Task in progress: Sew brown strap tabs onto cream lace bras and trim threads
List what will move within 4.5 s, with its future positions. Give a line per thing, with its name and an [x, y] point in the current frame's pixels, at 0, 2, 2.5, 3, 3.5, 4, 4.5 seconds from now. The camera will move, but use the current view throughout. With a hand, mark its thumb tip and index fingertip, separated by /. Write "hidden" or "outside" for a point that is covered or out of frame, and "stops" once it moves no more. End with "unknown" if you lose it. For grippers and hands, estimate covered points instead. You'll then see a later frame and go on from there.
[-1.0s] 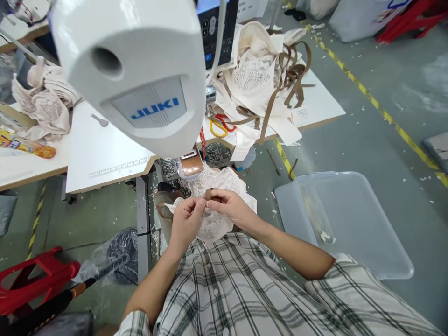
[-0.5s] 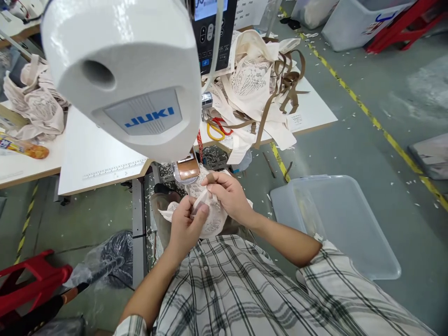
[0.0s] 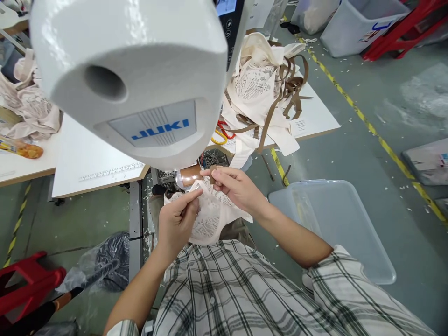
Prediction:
cream lace bra with brown straps: [209, 211] [213, 195] stops
cream lace bra with brown straps: [251, 89] [314, 12] hidden outside [245, 296] [250, 254] [222, 252]

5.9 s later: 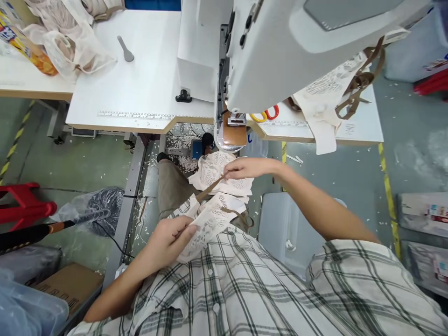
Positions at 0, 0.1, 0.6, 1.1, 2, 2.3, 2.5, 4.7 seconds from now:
cream lace bra with brown straps: [206, 219] [205, 220] [211, 203] [254, 203] [251, 200] [273, 172] [245, 154] [240, 154]
left hand: [193, 226]/[194, 234] [191, 217]/[195, 221] [194, 188]/[192, 200] [261, 175]/[254, 175] [246, 185]/[241, 182] [274, 139]/[283, 135] [236, 130]/[237, 124] [245, 126]/[246, 131]
right hand: [226, 178]/[226, 182] [242, 185]/[244, 187] [271, 162]/[263, 168] [277, 140]/[278, 137] [295, 141]/[276, 144] [304, 106]/[288, 112] [268, 102]/[266, 111] [247, 98]/[255, 105]

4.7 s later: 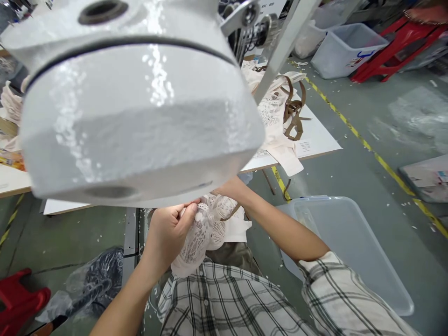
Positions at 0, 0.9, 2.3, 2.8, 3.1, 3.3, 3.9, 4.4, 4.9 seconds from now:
cream lace bra with brown straps: [199, 233] [198, 224] [210, 211] [212, 210] [213, 210] [214, 210] [200, 215] [196, 222] [194, 223]
left hand: [196, 205]/[201, 204] [182, 210]/[186, 202] [207, 221]/[201, 200] [209, 218]/[203, 195] [208, 218]/[204, 195] [206, 220]/[205, 199] [183, 204]/[181, 195] [177, 206]/[176, 205] [184, 214]/[176, 212]
right hand: [194, 173]/[203, 177] [190, 172]/[192, 174] [197, 172]/[199, 175] unknown

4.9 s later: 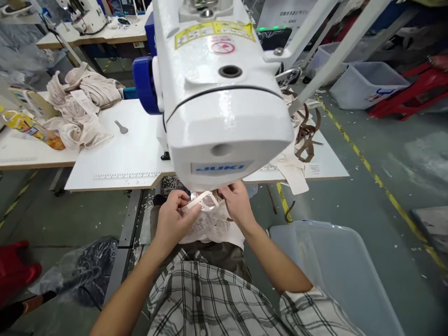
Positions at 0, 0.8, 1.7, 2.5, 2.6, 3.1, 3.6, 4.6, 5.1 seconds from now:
cream lace bra with brown straps: [204, 215] [190, 314] outside [194, 303] [191, 286] [190, 276] [186, 262] [227, 213] [239, 216]
cream lace bra with brown straps: [292, 163] [292, 163] [292, 163] [292, 163] [292, 163] [292, 163] [292, 163] [292, 163] [338, 112]
left hand: [197, 205]/[189, 202] [175, 278]/[168, 294] [194, 316]/[195, 308] [192, 278]/[190, 278] [185, 269]/[184, 267] [183, 269]/[179, 266] [169, 241]/[174, 248] [221, 231]/[226, 214] [226, 231]/[229, 213]

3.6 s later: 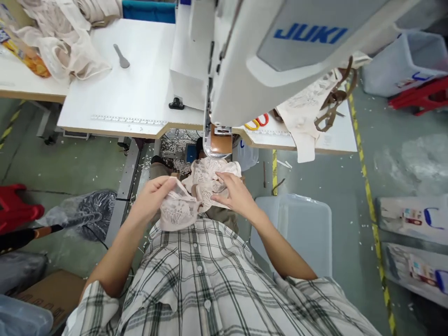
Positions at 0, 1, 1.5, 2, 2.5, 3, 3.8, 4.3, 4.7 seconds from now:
cream lace bra with brown straps: [190, 203] [230, 171] [241, 173] [242, 172] stops
cream lace bra with brown straps: [306, 110] [306, 110] [408, 39] hidden [237, 190] [212, 199] [224, 200] [234, 202] [236, 200]
left hand: [178, 179]/[181, 188] [220, 187]/[228, 173] [227, 186]/[232, 170] [229, 160]/[250, 173] [156, 168]/[159, 163] unknown
right hand: [210, 197]/[212, 176] [230, 186]/[230, 170] [348, 70]/[342, 79] unknown

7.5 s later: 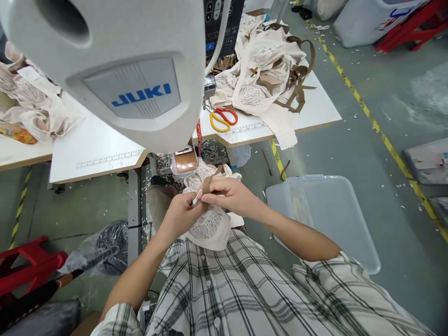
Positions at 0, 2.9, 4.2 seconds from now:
cream lace bra with brown straps: [209, 224] [192, 192] [193, 185]
left hand: [210, 197]/[194, 212] [181, 165]/[188, 162] [171, 171]/[174, 165]
right hand: [204, 199]/[202, 204] [185, 137]/[192, 139] [181, 134]/[184, 136]

